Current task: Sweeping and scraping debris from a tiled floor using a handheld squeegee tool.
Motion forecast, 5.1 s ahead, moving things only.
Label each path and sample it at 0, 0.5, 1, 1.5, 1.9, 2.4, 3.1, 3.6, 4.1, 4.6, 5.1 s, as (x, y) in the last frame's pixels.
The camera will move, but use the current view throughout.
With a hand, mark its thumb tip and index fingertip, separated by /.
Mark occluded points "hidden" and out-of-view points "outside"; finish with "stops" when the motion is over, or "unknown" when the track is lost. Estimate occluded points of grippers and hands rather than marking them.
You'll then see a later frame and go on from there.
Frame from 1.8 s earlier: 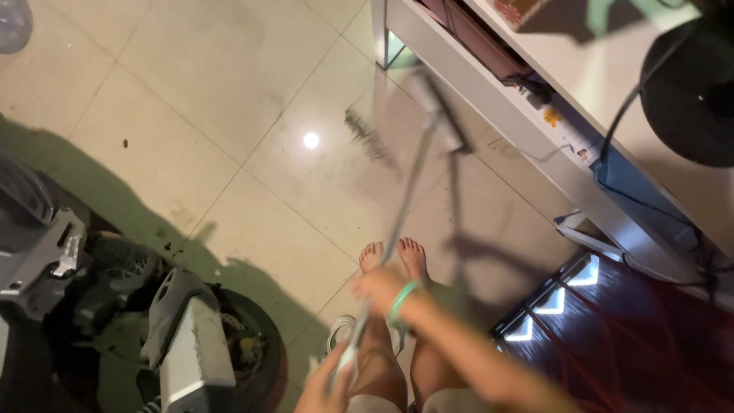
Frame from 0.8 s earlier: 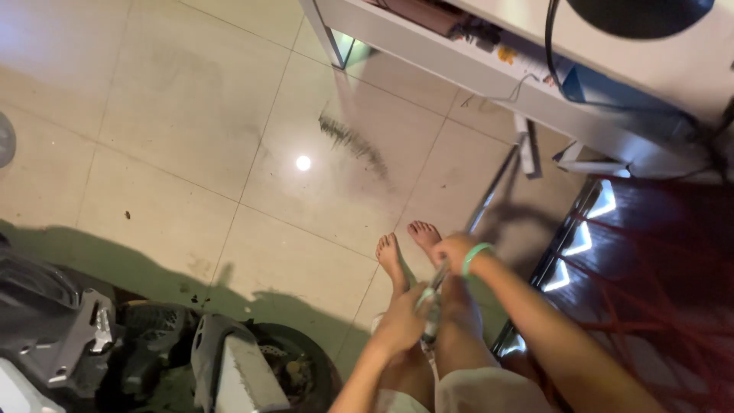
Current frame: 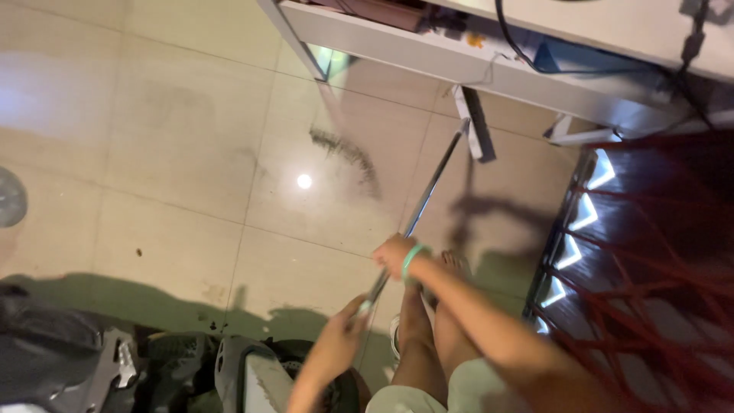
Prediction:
long-handled squeegee broom: (429, 193) (352, 228) (494, 212) (578, 246) (490, 275) (552, 263) (566, 291) (380, 295) (517, 236) (285, 257) (363, 165)
left hand: (364, 315)/(366, 297) (274, 364)/(275, 344) (446, 313)/(442, 295) (513, 335)/(506, 327) (448, 391)/(436, 378) (521, 369)/(512, 357) (526, 407)/(515, 377) outside (471, 340)/(465, 340) outside/(253, 411) (290, 220)/(302, 227)
right hand: (388, 270)/(384, 264) (307, 317)/(300, 313) (447, 263)/(442, 259) (491, 280)/(491, 278) (443, 337)/(435, 333) (485, 309)/(484, 307) (491, 345)/(496, 334) (354, 382)/(360, 380) (458, 261)/(458, 262) (249, 324)/(258, 315) (329, 173)/(341, 184)

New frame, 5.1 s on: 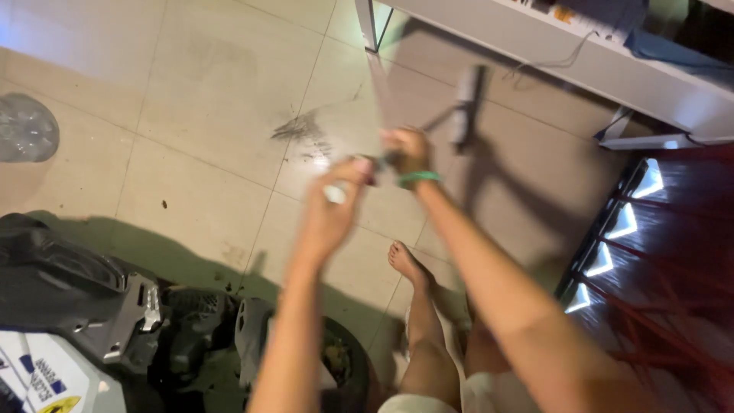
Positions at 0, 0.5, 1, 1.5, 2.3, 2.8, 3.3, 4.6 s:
long-handled squeegee broom: (431, 126) (340, 135) (440, 212) (276, 170) (218, 129) (298, 241) (518, 391) (318, 348)
left hand: (364, 167)/(371, 178) (200, 187)/(235, 214) (363, 268)/(376, 258) (227, 299)/(219, 313) (227, 245)/(226, 254) (358, 382)/(339, 392) outside (313, 399)/(317, 387)
right hand: (383, 135)/(392, 149) (284, 163)/(299, 167) (400, 217)/(402, 223) (258, 206)/(250, 197) (256, 160)/(255, 170) (368, 263)/(363, 274) (592, 390)/(578, 391) (376, 346)/(369, 365)

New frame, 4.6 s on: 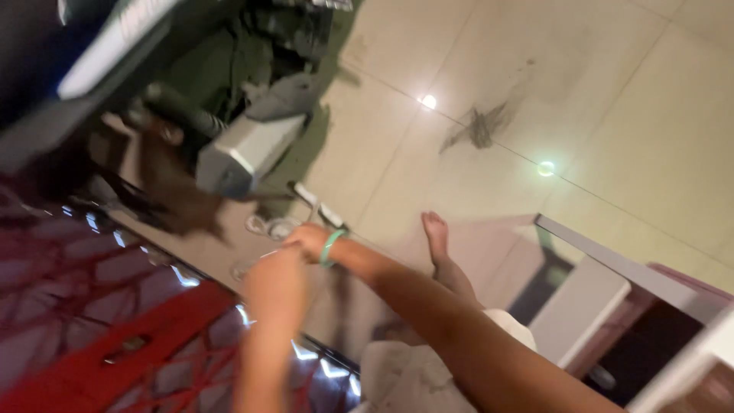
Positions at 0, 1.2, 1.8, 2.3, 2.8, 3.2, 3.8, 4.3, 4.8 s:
long-handled squeegee broom: (307, 226) outside outside outside (512, 86) (531, 91) (640, 122) (670, 52) outside
left hand: (291, 265)/(296, 261) outside outside outside outside (492, 8)/(489, 14) (588, 35)/(625, 37) outside/(654, 7) (718, 44)/outside
right hand: (299, 256)/(284, 249) outside (422, 6)/outside outside (488, 51)/(472, 48) (488, 61)/(494, 61) (588, 77)/(618, 62) (594, 20)/(604, 6) (686, 57)/(701, 52)

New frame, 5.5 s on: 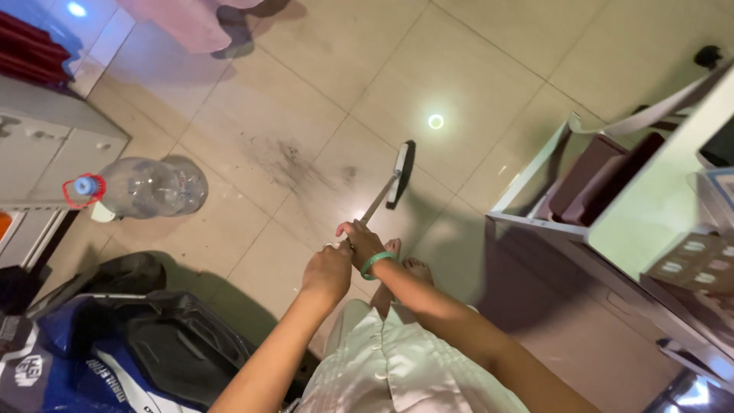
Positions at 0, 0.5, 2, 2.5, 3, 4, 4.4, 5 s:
long-handled squeegee broom: (372, 210) (415, 194) (368, 181) (413, 100) (407, 91) (388, 24) (249, 30) outside
left hand: (340, 265)/(341, 252) (381, 258)/(382, 239) (328, 239)/(335, 217) (384, 155)/(383, 140) (385, 129)/(387, 110) (361, 60)/(359, 52) (261, 54)/(248, 45) outside
right hand: (340, 244)/(342, 234) (381, 226)/(388, 210) (336, 222)/(339, 222) (390, 148)/(393, 139) (386, 145)/(380, 143) (374, 73)/(374, 68) (259, 75)/(261, 71) (351, 1)/outside

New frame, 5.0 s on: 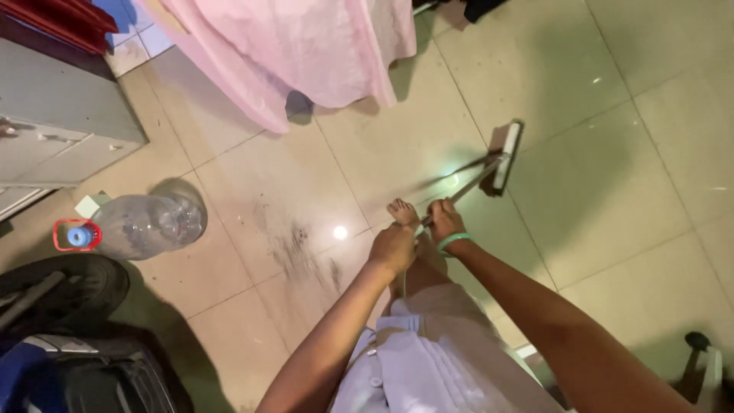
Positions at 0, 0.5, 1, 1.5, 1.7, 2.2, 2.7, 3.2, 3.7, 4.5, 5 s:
long-handled squeegee broom: (461, 193) (284, 167) (427, 126) (294, 178) (329, 170) (343, 229) (421, 246) (634, 301) outside outside outside
left hand: (406, 244)/(412, 226) (279, 231)/(274, 196) (378, 186)/(383, 164) (293, 253)/(284, 233) (308, 254)/(303, 224) (315, 306)/(317, 272) (391, 354)/(402, 339) outside outside outside outside
right hand: (424, 219)/(427, 206) (285, 203)/(280, 199) (395, 178)/(397, 159) (287, 226)/(287, 218) (317, 218)/(316, 211) (315, 261)/(317, 257) (377, 269)/(384, 259) (560, 281)/(558, 264) outside outside outside

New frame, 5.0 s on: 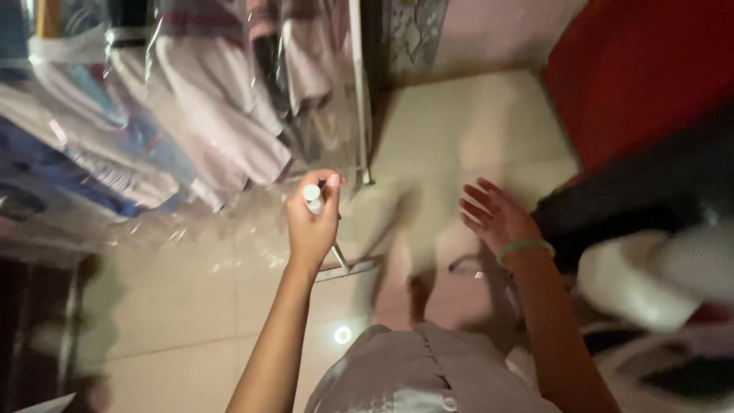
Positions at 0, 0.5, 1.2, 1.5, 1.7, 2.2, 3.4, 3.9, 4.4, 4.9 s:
long-handled squeegee broom: (336, 249) (371, 90) (384, 27) (395, 11) (401, 8) (403, 10) (359, 274) (317, 388) (328, 357) (429, 230)
white wheeled clothes rack with plastic-covered garments: (195, 109) (195, 109) (195, 109) (195, 109) outside outside (259, 90) (215, 219) (245, 163) (303, 54)
left hand: (337, 178)/(339, 183) (346, 35)/outside outside outside outside outside (258, 259)/(249, 271) outside (234, 412)/outside (373, 247)/(367, 249)
right hand: (496, 193)/(481, 184) (506, 43)/(486, 34) outside outside outside outside (323, 98)/(303, 85) (300, 235)/(280, 215) (315, 215)/(289, 202) (447, 67)/(441, 92)

